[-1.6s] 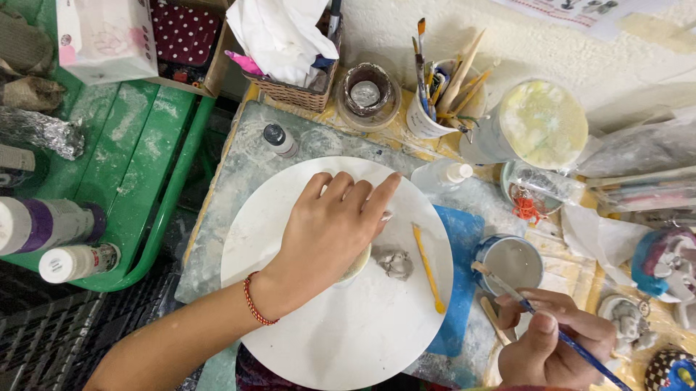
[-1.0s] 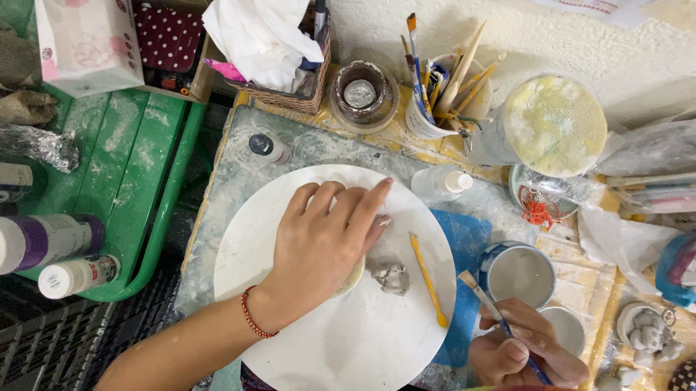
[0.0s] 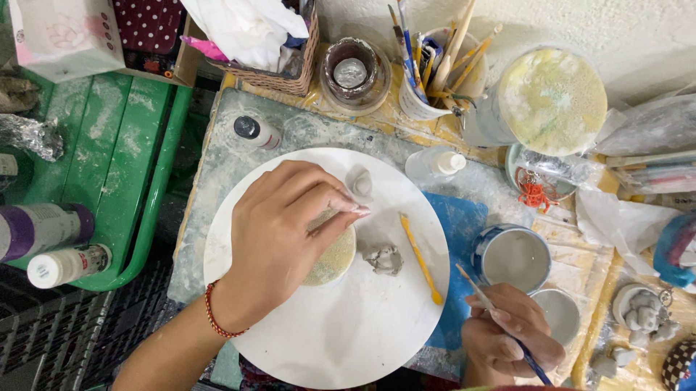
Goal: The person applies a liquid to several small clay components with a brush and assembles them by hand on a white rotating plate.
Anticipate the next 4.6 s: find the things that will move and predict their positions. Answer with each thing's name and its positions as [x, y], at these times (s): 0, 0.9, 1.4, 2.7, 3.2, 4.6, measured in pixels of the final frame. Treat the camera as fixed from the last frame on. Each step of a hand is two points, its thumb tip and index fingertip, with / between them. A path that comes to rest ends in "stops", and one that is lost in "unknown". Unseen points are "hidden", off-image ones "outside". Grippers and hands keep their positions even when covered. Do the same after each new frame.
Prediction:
blue-handled paintbrush: [505, 326] [546, 377] [582, 378] [587, 337] [571, 301] [556, 291]
rough gray clay lump: [383, 258] hidden hidden [386, 261] [380, 259] [463, 304]
left hand: [358, 218]/[348, 209] [443, 308]/[436, 296] [524, 305]/[511, 291] [388, 301]/[395, 261] [381, 300]/[397, 262] [345, 324]/[323, 281]
right hand: [511, 341]/[520, 311] [533, 364]/[527, 325] [583, 369]/[566, 327] [553, 307]/[561, 304] [559, 304]/[571, 296] [451, 324]/[454, 300]

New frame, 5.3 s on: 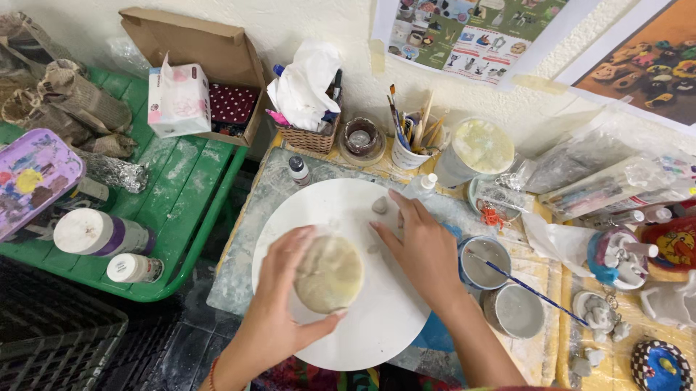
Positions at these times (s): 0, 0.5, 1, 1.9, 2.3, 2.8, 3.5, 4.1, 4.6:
round yellowish sponge: [328, 274] [238, 254] [201, 234] [357, 276] [362, 256] [425, 259] [443, 268] [408, 269] [365, 260]
rough gray clay lump: [391, 223] [361, 210] [244, 239] [433, 301] [462, 304] [500, 308] [428, 290] [349, 270] [349, 270]
small cone-shaped clay piece: [380, 205] [365, 208] [257, 240] [282, 235] stops
yellow sculpting tool: [417, 261] [417, 261] [417, 261] [417, 261] [435, 256] [465, 288] [465, 288] hidden hidden
left hand: [340, 314]/[313, 233] [263, 281]/[187, 221] [234, 263]/[126, 217] [378, 311]/[349, 242] [375, 291]/[361, 220] [429, 294]/[438, 227] [330, 263]/[335, 229] [287, 255]/[276, 198] [277, 248]/[274, 194]
right hand: [375, 227]/[394, 195] [360, 216]/[373, 198] [262, 254]/[270, 232] [433, 296]/[446, 284] [434, 277]/[447, 284] [462, 291]/[474, 287] [376, 297]/[387, 257] [401, 290]/[410, 280] [404, 284]/[410, 269]

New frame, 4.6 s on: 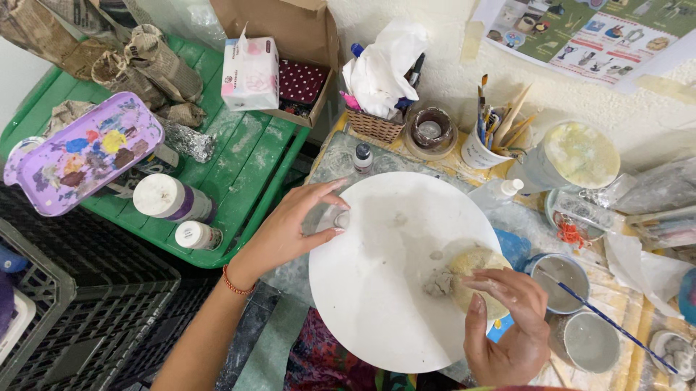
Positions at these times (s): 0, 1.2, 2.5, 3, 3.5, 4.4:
small cone-shaped clay piece: [341, 219] [357, 201] [342, 213] [342, 213] [342, 212] [335, 202]
left hand: [339, 235]/[345, 179] [357, 221]/[366, 164] [336, 248]/[326, 193] [340, 233]/[334, 179] [341, 226]/[336, 172] [475, 365]/[483, 301]
right hand: [478, 295]/[493, 281] [489, 300]/[507, 289] [431, 296]/[460, 255] [431, 293]/[458, 253] [429, 294]/[457, 254] [485, 321]/[489, 325]

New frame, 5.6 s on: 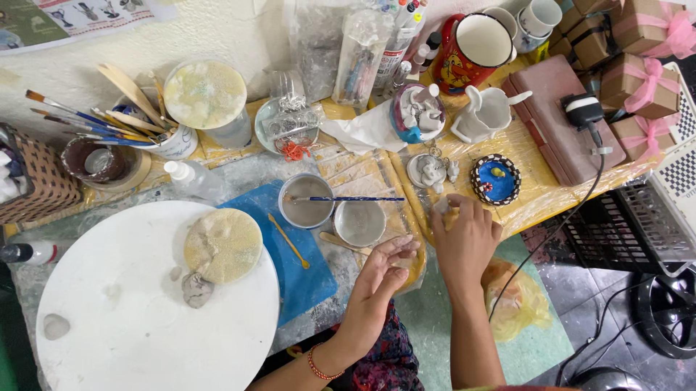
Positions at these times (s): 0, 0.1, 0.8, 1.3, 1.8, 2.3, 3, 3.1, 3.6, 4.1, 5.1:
small pale sculpted clay piece: [440, 206] [442, 206] [271, 271] [154, 280] [134, 278] [129, 273] [76, 280] [64, 280] [30, 284] [54, 284] [43, 286]
left hand: [403, 270]/[410, 243] [400, 270]/[405, 243] [270, 314]/[224, 268] [146, 315]/[110, 285] [130, 308]/[94, 286] [126, 304]/[79, 282] [87, 298]/[46, 281] [73, 297]/[28, 282] [45, 294]/outside [66, 296]/[27, 288] [54, 300]/[31, 279]
right hand: [438, 210]/[453, 200] [438, 207]/[451, 200] [286, 268]/[286, 248] [165, 280]/[158, 249] [149, 288]/[139, 263] [137, 282]/[132, 255] [156, 296]/[138, 271] [155, 296]/[139, 270] [157, 299]/[140, 275] [157, 296]/[141, 272] [160, 296]/[148, 272]

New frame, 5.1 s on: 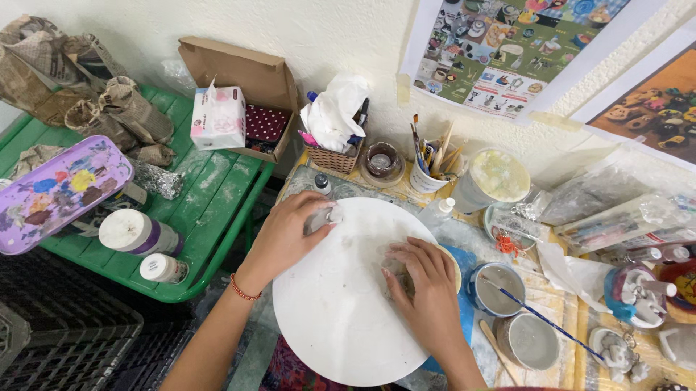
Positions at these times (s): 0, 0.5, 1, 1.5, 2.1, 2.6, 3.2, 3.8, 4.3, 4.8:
small cone-shaped clay piece: [314, 224] [314, 224] [314, 224] [314, 224] [314, 224] [296, 232] [310, 240] [307, 239] [311, 230] [315, 221]
left hand: [332, 227]/[330, 206] [338, 230]/[337, 207] [331, 229]/[329, 208] [322, 220]/[318, 201] [327, 237]/[323, 198] [304, 242]/[294, 201] [312, 254]/[309, 218] [308, 254]/[307, 218] [337, 233]/[346, 193] [334, 227]/[334, 186]

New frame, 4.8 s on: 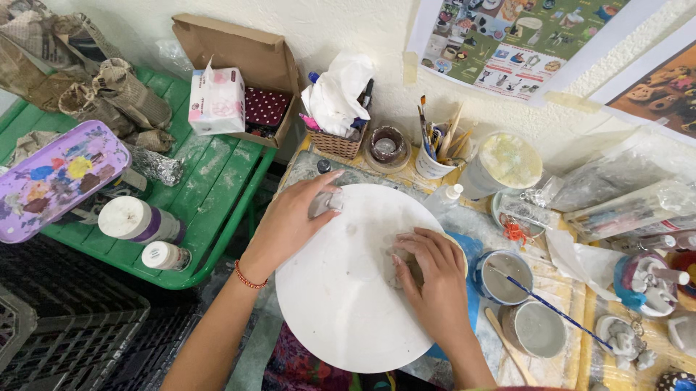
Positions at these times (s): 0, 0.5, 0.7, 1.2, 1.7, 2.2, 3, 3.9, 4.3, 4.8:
small cone-shaped clay piece: [319, 206] [317, 204] [314, 205] [311, 208] [312, 205] [312, 200] [315, 192] [311, 197] stops
left hand: [338, 213]/[338, 171] [333, 214]/[332, 170] [330, 216]/[329, 172] [328, 215]/[319, 164] [326, 215]/[326, 168] [328, 211]/[326, 169] [334, 202]/[334, 170] [327, 206]/[328, 180] stops
right hand: [397, 262]/[400, 246] [396, 262]/[401, 246] [396, 261]/[402, 245] [397, 261]/[401, 244] [396, 260]/[400, 243] [395, 258]/[399, 244] [401, 244]/[400, 239] [385, 252]/[391, 249] stops

